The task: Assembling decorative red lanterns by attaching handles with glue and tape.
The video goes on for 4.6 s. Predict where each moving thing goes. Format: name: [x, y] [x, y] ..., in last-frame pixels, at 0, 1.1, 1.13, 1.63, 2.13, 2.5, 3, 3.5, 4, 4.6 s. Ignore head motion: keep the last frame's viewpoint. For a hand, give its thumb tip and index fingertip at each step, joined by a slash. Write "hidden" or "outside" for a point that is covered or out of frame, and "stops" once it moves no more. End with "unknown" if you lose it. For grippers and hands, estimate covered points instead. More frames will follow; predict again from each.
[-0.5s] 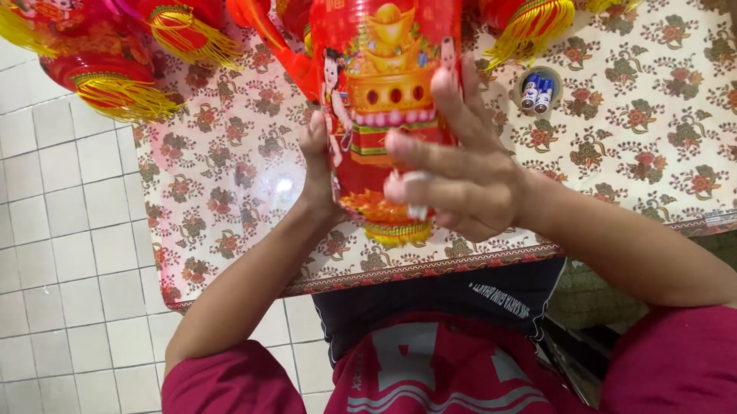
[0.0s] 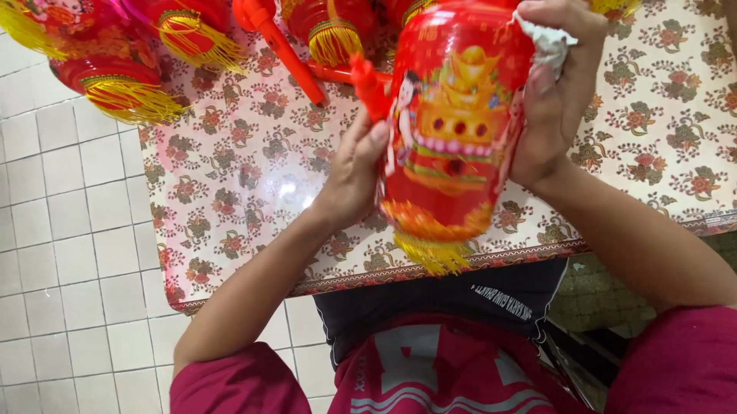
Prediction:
red printed lantern with yellow tassel and handle: [451, 121] [411, 123] [415, 126] [416, 133] [417, 134] [402, 128] [425, 125] [369, 103] [381, 87] [415, 61]
crumpled white tissue: [549, 44] [414, 225] [424, 232] [438, 240] [511, 67] [459, 212] [418, 173] [477, 40] hidden hidden
left hand: [384, 129]/[401, 110] [354, 127]/[399, 114] [355, 128]/[403, 115] [343, 133]/[387, 122] [346, 132]/[385, 123] [338, 125]/[392, 98] [402, 136]/[375, 72] [324, 119]/[308, 57] [326, 115]/[301, 53] [369, 102]/[376, 97]
right hand: [536, 76]/[533, 22] [437, 225]/[390, 203] [446, 238]/[393, 210] [423, 206]/[431, 194] [504, 94]/[500, 32] [404, 218]/[430, 177] [428, 190]/[391, 142] [484, 42]/[476, 18] [440, 145]/[446, 4] [444, 136]/[508, 18]

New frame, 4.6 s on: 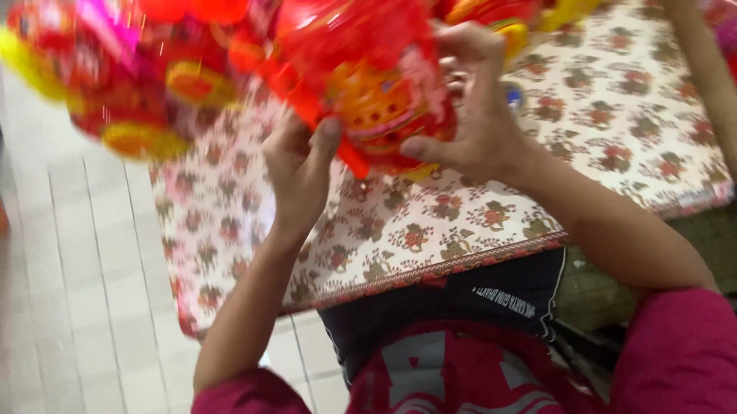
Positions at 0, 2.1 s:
red printed lantern with yellow tassel and handle: [368, 80] outside
left hand: [332, 120]/[340, 115] outside

